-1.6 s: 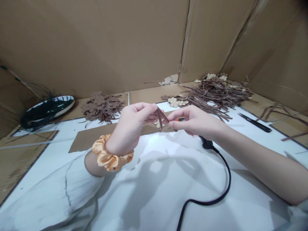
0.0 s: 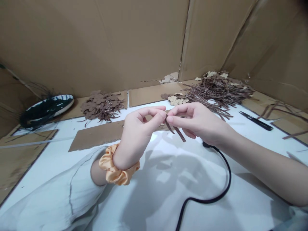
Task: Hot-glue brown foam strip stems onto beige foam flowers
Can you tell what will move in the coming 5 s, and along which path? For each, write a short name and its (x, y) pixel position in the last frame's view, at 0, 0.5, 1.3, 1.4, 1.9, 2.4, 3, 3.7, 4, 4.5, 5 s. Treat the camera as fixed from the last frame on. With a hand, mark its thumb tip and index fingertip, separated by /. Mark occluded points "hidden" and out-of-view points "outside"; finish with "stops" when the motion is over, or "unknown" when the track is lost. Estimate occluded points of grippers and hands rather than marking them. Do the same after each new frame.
folded brown foam strip: (172, 126) (173, 127) (172, 127) (172, 126) (172, 128) (169, 127) (170, 126) (179, 125) (181, 127) (176, 130) (177, 131)
beige foam flower with brown back: (159, 123) (159, 123) (159, 123) (159, 123) (159, 123) (159, 123) (159, 123) (159, 123) (160, 118) (171, 117) (179, 122)
left hand: (169, 112)/(168, 120) (168, 113)/(167, 118) (168, 112)/(168, 119) (167, 113)/(167, 119) (166, 113)/(166, 121) (165, 113)/(164, 121) (158, 108)/(161, 115) (155, 118)/(160, 114) (155, 120)/(159, 117) (165, 118)/(164, 118) (172, 123)/(170, 124)
right hand: (165, 121)/(167, 126) (163, 120)/(169, 125) (167, 119)/(170, 123) (166, 120)/(170, 123) (164, 121)/(168, 124) (163, 122)/(168, 125) (166, 120)/(169, 123) (176, 123)/(179, 126) (178, 125)/(182, 129) (178, 131)/(178, 133) (178, 131)/(179, 134)

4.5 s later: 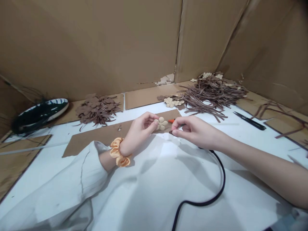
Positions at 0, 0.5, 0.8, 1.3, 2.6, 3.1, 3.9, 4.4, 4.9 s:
folded brown foam strip: (171, 133) (172, 134) (172, 133) (172, 132) (172, 134) (172, 134) hidden hidden (179, 145)
beige foam flower with brown back: (162, 123) (167, 129) (168, 130) (169, 130) (171, 131) (170, 132) stops
left hand: (160, 122)/(160, 121) (167, 127)/(166, 127) (168, 129)/(167, 129) (168, 130)/(168, 130) (170, 132)/(169, 132) (170, 131)/(168, 130) (173, 136)/(169, 132) (174, 137)/(168, 132) (174, 137)/(166, 133)
right hand: (173, 134)/(174, 136) (173, 134)/(174, 138) (174, 133)/(174, 136) (176, 132)/(174, 135) (176, 132)/(177, 135) (175, 133)/(177, 126) (175, 136)/(175, 136) (174, 137)/(175, 138) (172, 139)/(175, 140)

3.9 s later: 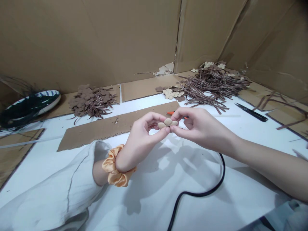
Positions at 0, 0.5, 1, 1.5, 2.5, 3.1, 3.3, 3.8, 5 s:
folded brown foam strip: hidden hidden (178, 137) (177, 133) (173, 143) (175, 138) (175, 139) (173, 141) (167, 130)
beige foam flower with brown back: (167, 124) (167, 124) (167, 125) (167, 121) (164, 129) (166, 125) (167, 125) (166, 126) (161, 120)
left hand: (172, 128)/(167, 124) (173, 130)/(166, 124) (172, 129)/(164, 125) (170, 124)/(167, 127) (165, 131)/(162, 137) (163, 120)/(162, 133) (167, 124)/(165, 132) (164, 124)/(164, 133) (161, 119)/(162, 128)
right hand: (173, 128)/(174, 128) (173, 129)/(173, 131) (171, 132)/(173, 133) (169, 128)/(173, 130) (165, 139)/(170, 137) (167, 130)/(168, 133) (166, 133)/(169, 134) (163, 140)/(172, 136) (168, 131)/(175, 134)

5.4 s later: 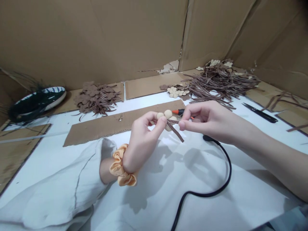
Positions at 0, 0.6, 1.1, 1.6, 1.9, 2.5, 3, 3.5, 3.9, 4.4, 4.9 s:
folded brown foam strip: (173, 128) (173, 128) (172, 128) (174, 133) (172, 132) (170, 123) (170, 122) (168, 123) (169, 121) (168, 121) (172, 127)
beige foam flower with brown back: (167, 118) (167, 119) (168, 119) (169, 120) (168, 120) (167, 113) (165, 111) (165, 111) (163, 110) (162, 109) (169, 116)
left hand: (166, 117)/(167, 127) (165, 119)/(166, 129) (166, 118)/(165, 127) (168, 121)/(167, 130) (168, 119)/(167, 128) (169, 112)/(163, 122) (167, 110)/(163, 119) (166, 110)/(163, 118) (165, 108)/(162, 116) (162, 107)/(160, 116) (167, 109)/(165, 121)
right hand: (176, 125)/(185, 131) (179, 124)/(187, 126) (175, 128)/(174, 125) (171, 131)/(175, 135) (171, 132)/(172, 134) (170, 134)/(170, 135) (167, 130)/(168, 140) (167, 124)/(163, 138) (166, 131)/(167, 140) (167, 125)/(165, 137) (169, 123)/(170, 128)

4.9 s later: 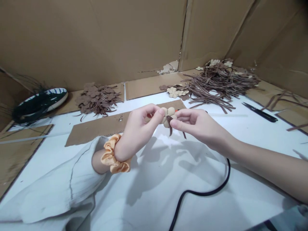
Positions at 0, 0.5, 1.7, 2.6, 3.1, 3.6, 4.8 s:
folded brown foam strip: (171, 126) (174, 134) (168, 116) (167, 128) (164, 125) (165, 125) (167, 122)
beige foam flower with brown back: (168, 116) (171, 119) (163, 107) (158, 115) (161, 113) (162, 112) (162, 109)
left hand: (166, 109)/(164, 121) (168, 114)/(165, 126) (161, 104)/(162, 113) (165, 118)/(166, 110) (165, 116)/(164, 112) (166, 113)/(164, 114) (166, 111)/(163, 108)
right hand: (168, 123)/(169, 128) (168, 123)/(173, 129) (166, 130)/(167, 130) (166, 127)/(164, 129) (166, 134)/(168, 132) unknown

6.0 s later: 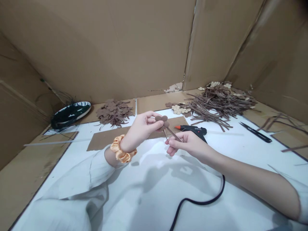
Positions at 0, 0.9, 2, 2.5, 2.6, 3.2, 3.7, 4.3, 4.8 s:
beige foam flower with brown back: (162, 122) (109, 99) hidden hidden hidden hidden hidden hidden hidden
beige foam flower: hidden hidden hidden hidden hidden (165, 103) (165, 126) stops
black and orange hot glue gun: (195, 132) (195, 132) (194, 132) (195, 130) (196, 129) (198, 126) (199, 124) (204, 125) (196, 126)
left hand: (167, 122)/(163, 121) (115, 101)/(114, 98) unknown
right hand: (167, 142)/(168, 150) (202, 136)/(210, 146) (195, 140)/(203, 144) (196, 138)/(201, 141) (197, 138)/(202, 140) (198, 135)/(204, 138) (198, 132)/(201, 136) (200, 130)/(204, 141) (194, 137)/(195, 145)

